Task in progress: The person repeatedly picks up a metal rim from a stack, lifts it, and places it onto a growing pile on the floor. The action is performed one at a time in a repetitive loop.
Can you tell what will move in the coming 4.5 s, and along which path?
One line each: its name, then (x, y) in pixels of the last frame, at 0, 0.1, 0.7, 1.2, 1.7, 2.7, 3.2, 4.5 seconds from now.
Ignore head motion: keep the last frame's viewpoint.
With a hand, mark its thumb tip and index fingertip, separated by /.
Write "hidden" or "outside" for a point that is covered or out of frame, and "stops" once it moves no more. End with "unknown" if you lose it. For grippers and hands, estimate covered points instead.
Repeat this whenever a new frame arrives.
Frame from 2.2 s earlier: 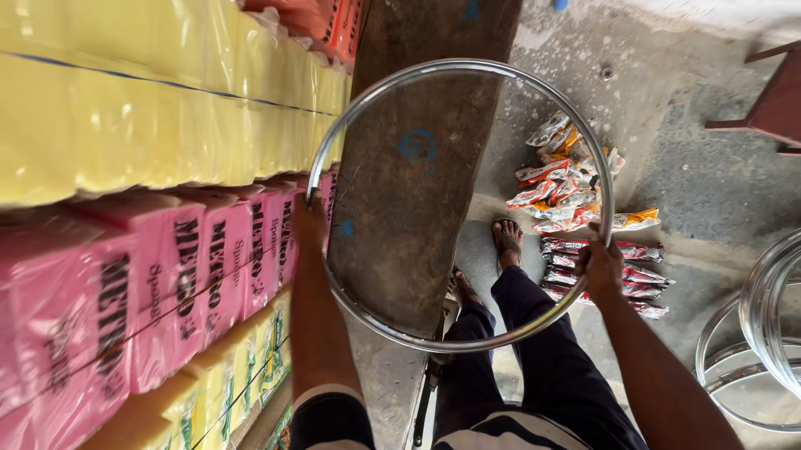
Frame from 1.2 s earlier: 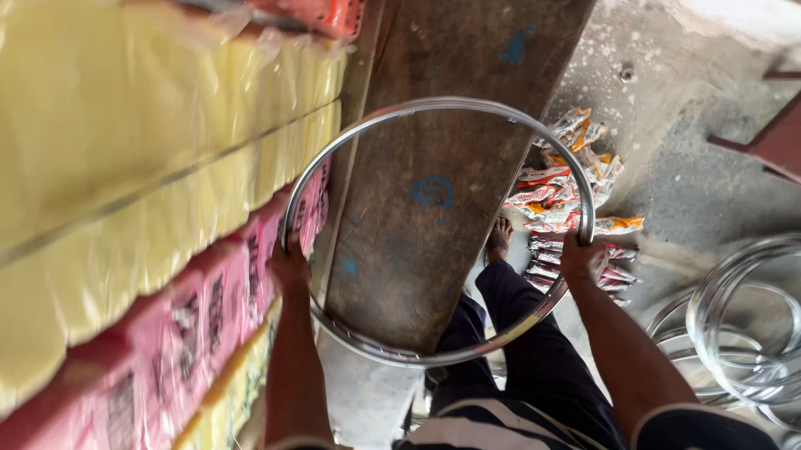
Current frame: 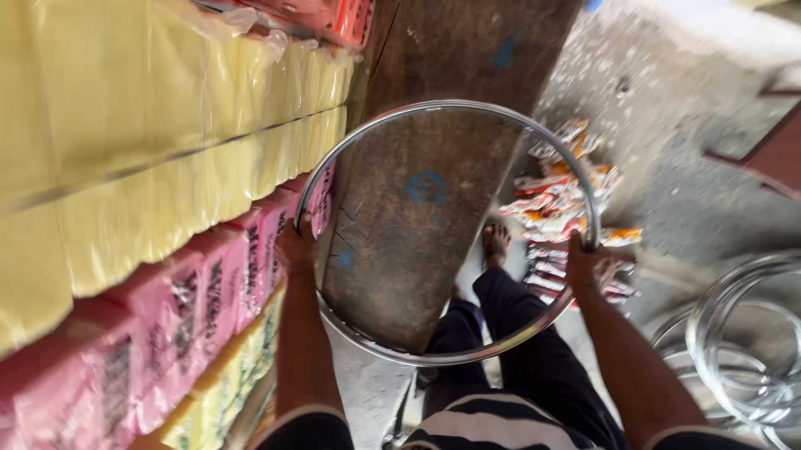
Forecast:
chrome bicycle wheel rim: (447, 233) (445, 226) (509, 436) outside outside outside (562, 309) (430, 221)
left hand: (307, 209)/(300, 219) (307, 207)/(300, 218) outside outside outside outside (350, 325)/(337, 306) (282, 215)/(274, 219)
right hand: (572, 228)/(582, 246) (574, 234)/(581, 252) outside (447, 431)/(449, 411) outside outside (740, 400)/(732, 368) (557, 220)/(559, 245)

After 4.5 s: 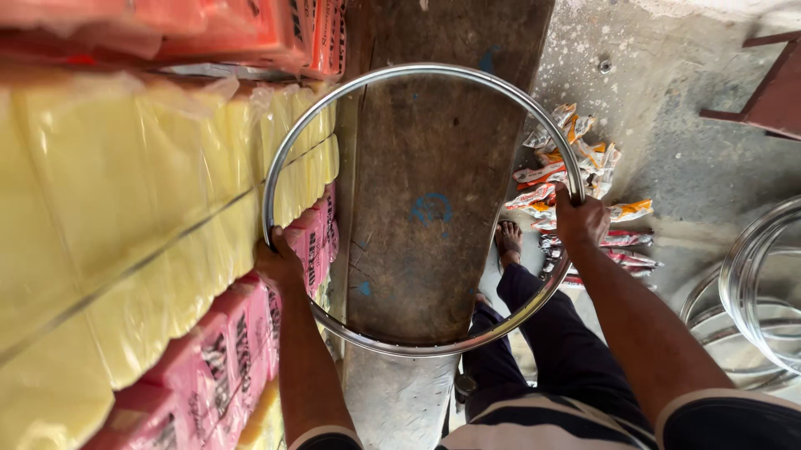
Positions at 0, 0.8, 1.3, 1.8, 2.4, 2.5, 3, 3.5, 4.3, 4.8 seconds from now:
chrome bicycle wheel rim: (423, 209) (427, 200) (438, 211) (441, 198) (430, 201) (430, 200) (445, 200) (646, 328) outside outside
left hand: (276, 228)/(271, 233) (279, 217)/(278, 224) (290, 244)/(284, 246) (293, 222)/(291, 229) (287, 218)/(285, 228) (288, 222)/(286, 232) (302, 209)/(297, 220) (403, 276)/(388, 257) outside outside
right hand: (556, 186)/(564, 210) (566, 183)/(575, 197) (569, 189)/(582, 206) (573, 190)/(589, 202) (559, 181)/(572, 196) (560, 179)/(574, 198) (578, 188)/(585, 211) outside (490, 446)/(499, 417) outside/(492, 423)

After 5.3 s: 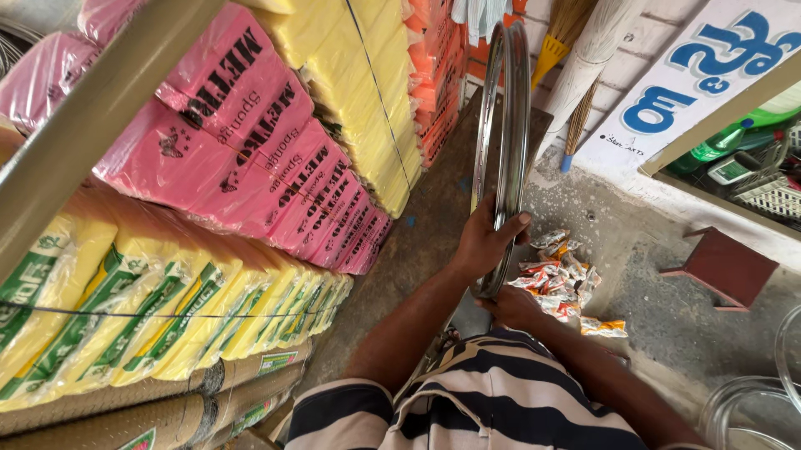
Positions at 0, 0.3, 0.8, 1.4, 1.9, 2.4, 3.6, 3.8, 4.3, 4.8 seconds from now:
chrome bicycle wheel rim: (502, 160) (502, 159) (503, 158) (507, 151) (516, 146) (513, 156) (492, 183) (503, 161) (508, 153) (506, 151)
left hand: (526, 217)/(518, 210) (524, 224)/(515, 208) (525, 223)/(516, 209) (525, 221)/(515, 205) (525, 221)/(520, 202) (514, 212)/(521, 199) (489, 220)/(490, 215) (504, 209)/(507, 209) (506, 212)/(512, 211) (497, 211)/(509, 202)
right hand: (476, 303)/(481, 295) (501, 276)/(506, 273) (495, 279)/(506, 281) (495, 276)/(499, 268) (496, 264)/(498, 269) (477, 293)/(481, 290) (471, 300)/(475, 294) (478, 295)/(481, 289) (492, 278)/(497, 280) (493, 283)/(497, 286)

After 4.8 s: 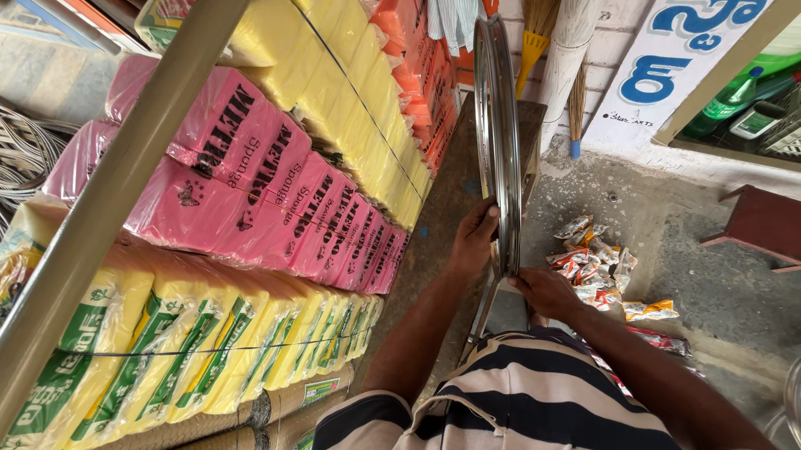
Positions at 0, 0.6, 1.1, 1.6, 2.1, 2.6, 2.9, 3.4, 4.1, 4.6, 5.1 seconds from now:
chrome bicycle wheel rim: (498, 153) (507, 154) (546, 185) (509, 223) (495, 221) (495, 232) (491, 232) (489, 236) (529, 223) (500, 180) (479, 197)
left hand: (496, 210)/(507, 199) (514, 222)/(517, 212) (440, 212)/(437, 205) (410, 202)/(405, 207) (404, 197)/(398, 210) (398, 218)/(390, 228) (400, 207)/(392, 220) (397, 213)/(390, 222) (452, 229)/(449, 220) (538, 274)/(536, 262) (514, 231)/(507, 229)
right hand: (511, 281)/(517, 283) (500, 183)/(537, 143) (652, 162)/(646, 162) (620, 237)/(613, 243) (591, 224)/(596, 239) (587, 235)/(598, 252) (587, 234)/(600, 246) (584, 240)/(595, 255) (628, 208)/(636, 214) (549, 181)/(554, 184) (497, 336)/(511, 335)

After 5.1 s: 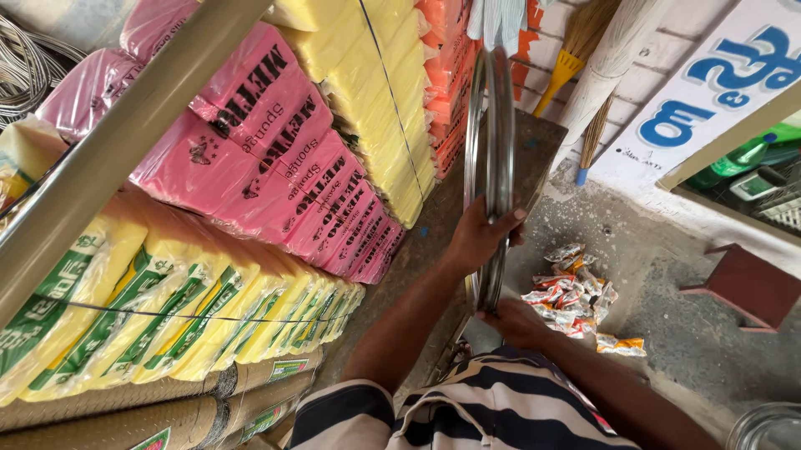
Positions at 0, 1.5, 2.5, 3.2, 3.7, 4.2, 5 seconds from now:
chrome bicycle wheel rim: (489, 181) (504, 189) (512, 180) (514, 181) (521, 173) stops
left hand: (520, 214)/(512, 212) (529, 229)/(520, 211) (538, 225)/(529, 210) (542, 226)/(532, 212) (539, 224)/(532, 210) (541, 228)/(536, 210) (534, 226)/(528, 210)
right hand: (478, 316)/(490, 319) (477, 328)/(487, 323) (496, 306)/(507, 301) (481, 316)/(494, 312) (493, 311)/(499, 297) (502, 289)/(516, 286) (487, 299)/(495, 303)

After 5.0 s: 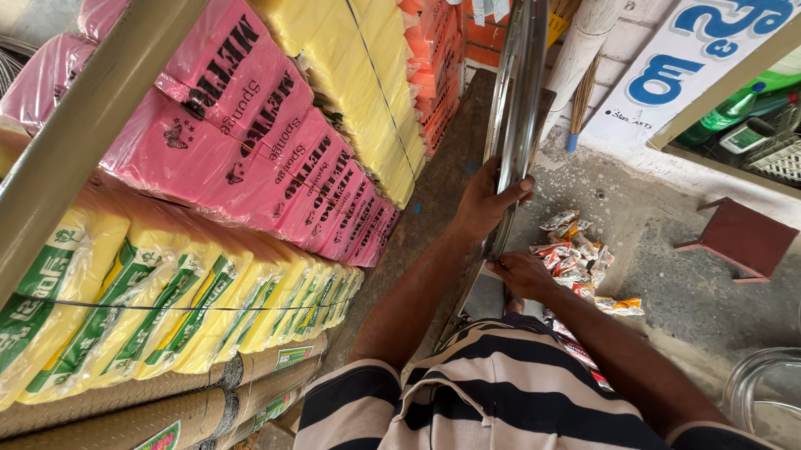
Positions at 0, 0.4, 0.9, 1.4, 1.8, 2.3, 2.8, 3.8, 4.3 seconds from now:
chrome bicycle wheel rim: (514, 127) (514, 124) (539, 127) (630, 124) outside outside outside outside outside
left hand: (529, 182)/(522, 167) (492, 160)/(523, 165) (512, 167)/(540, 187) (472, 173)/(468, 178) (568, 254)/(555, 259) (761, 332)/(742, 329) outside (733, 349)/(729, 339) (734, 355)/(728, 342)
right hand: (486, 264)/(495, 268) (500, 251)/(501, 238) (542, 217)/(534, 224) (577, 375)/(581, 378) outside outside outside outside outside

